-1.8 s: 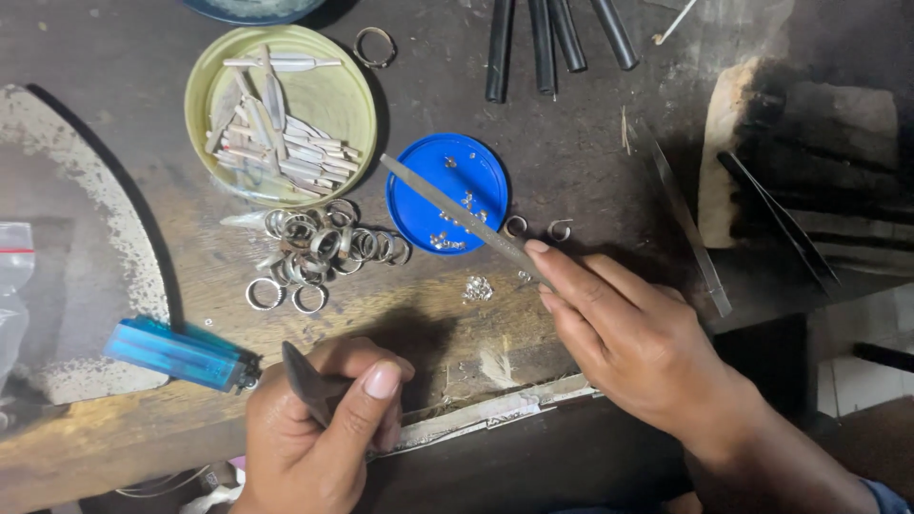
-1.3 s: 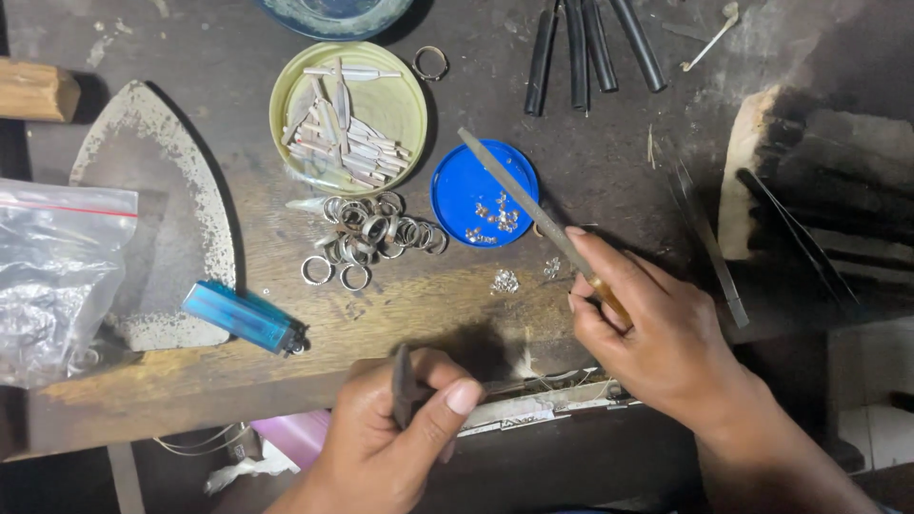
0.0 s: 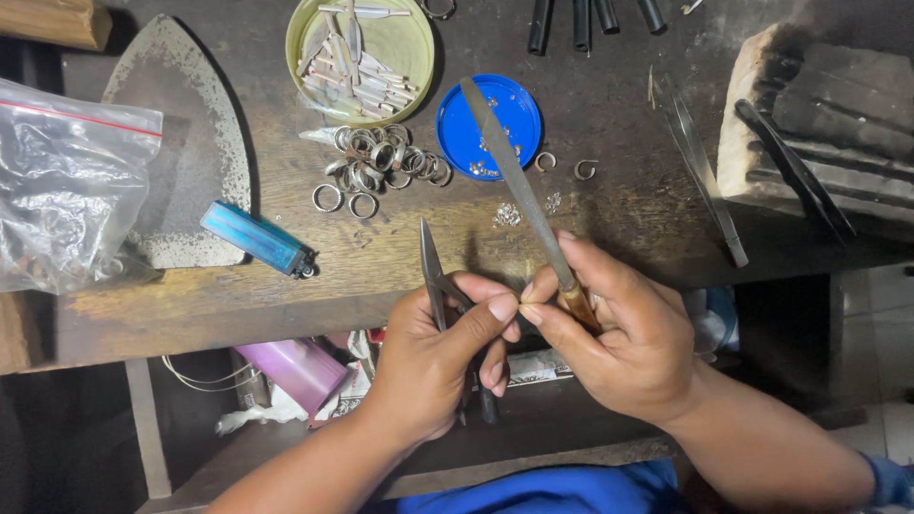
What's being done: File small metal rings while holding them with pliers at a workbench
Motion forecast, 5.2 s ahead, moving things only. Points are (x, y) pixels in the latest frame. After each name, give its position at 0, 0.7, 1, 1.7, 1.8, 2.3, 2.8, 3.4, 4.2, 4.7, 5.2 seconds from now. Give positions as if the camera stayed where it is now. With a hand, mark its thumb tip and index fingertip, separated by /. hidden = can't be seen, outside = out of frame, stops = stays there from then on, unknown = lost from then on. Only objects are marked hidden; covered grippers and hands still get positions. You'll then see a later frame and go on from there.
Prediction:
metal file with wooden handle: (551, 248) (557, 227) (548, 242) (580, 210) (584, 217) (581, 220) (581, 222) (576, 208) (567, 220) (517, 254) (507, 180)
needle-nose pliers: (440, 296) (439, 281) (442, 282) (496, 325) (504, 333) (503, 329) (501, 329) (502, 329) (494, 354) (490, 355) (498, 361)
tiny metal ring: (518, 304) (507, 290) (516, 295) (533, 286) (535, 285) (546, 279) (546, 281) (547, 282) (529, 312) (528, 304) (536, 316)
left hand: (510, 301)/(512, 316) (495, 285)/(502, 294) (505, 297)/(500, 303) (530, 332)/(533, 324) (535, 341)/(534, 331) (527, 335)/(509, 350) (523, 334)/(506, 346) (520, 336)/(496, 351) (526, 359)/(478, 389) (523, 356)/(485, 388) (529, 362)/(487, 391)
right hand: (537, 311)/(569, 240) (546, 287)/(564, 205) (535, 304)/(550, 215) (565, 272)/(572, 176) (568, 269)/(567, 176) (562, 275)/(554, 182) (555, 276)/(550, 187) (573, 266)/(575, 176) (573, 251)/(553, 187) (538, 313)/(514, 232) (521, 225)/(495, 157)

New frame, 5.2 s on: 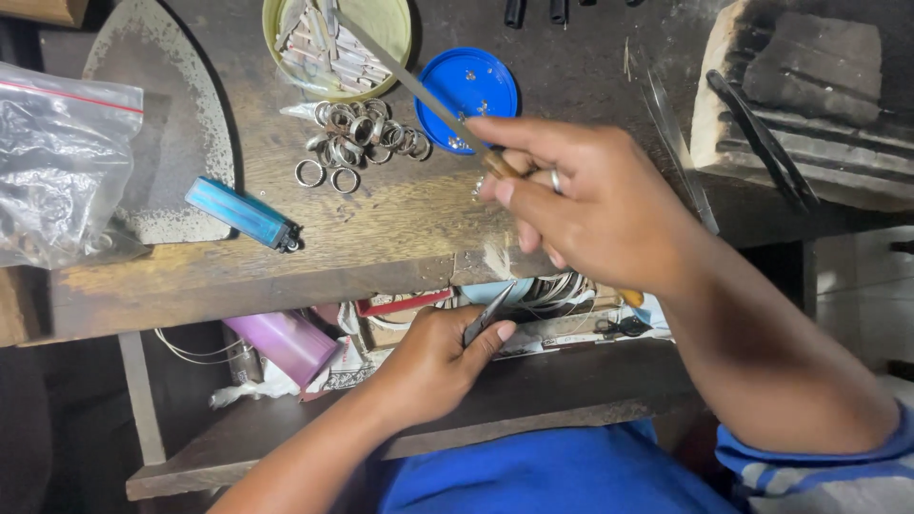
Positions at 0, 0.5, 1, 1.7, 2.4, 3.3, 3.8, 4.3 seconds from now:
metal file with wooden handle: (480, 147) (557, 222) (529, 256) (528, 244) (528, 246) (582, 339) (554, 338) (578, 330)
needle-nose pliers: (478, 326) (476, 321) (485, 339) (485, 343) (483, 340) (478, 318) stops
tiny metal ring: (514, 283) (509, 279) (526, 300) (527, 302) (524, 301) (508, 277) stops
left hand: (508, 326)/(467, 354) (508, 325)/(469, 353) (518, 347)/(493, 367) (520, 353)/(506, 361) (517, 352)/(499, 362) (504, 317)/(484, 351) stops
right hand: (492, 190)/(469, 124) (558, 289)/(560, 199) (533, 313)/(537, 237) (537, 307)/(542, 231) (536, 308)/(537, 232) (608, 364)/(583, 321) (569, 363)/(551, 318) (597, 363)/(580, 315)

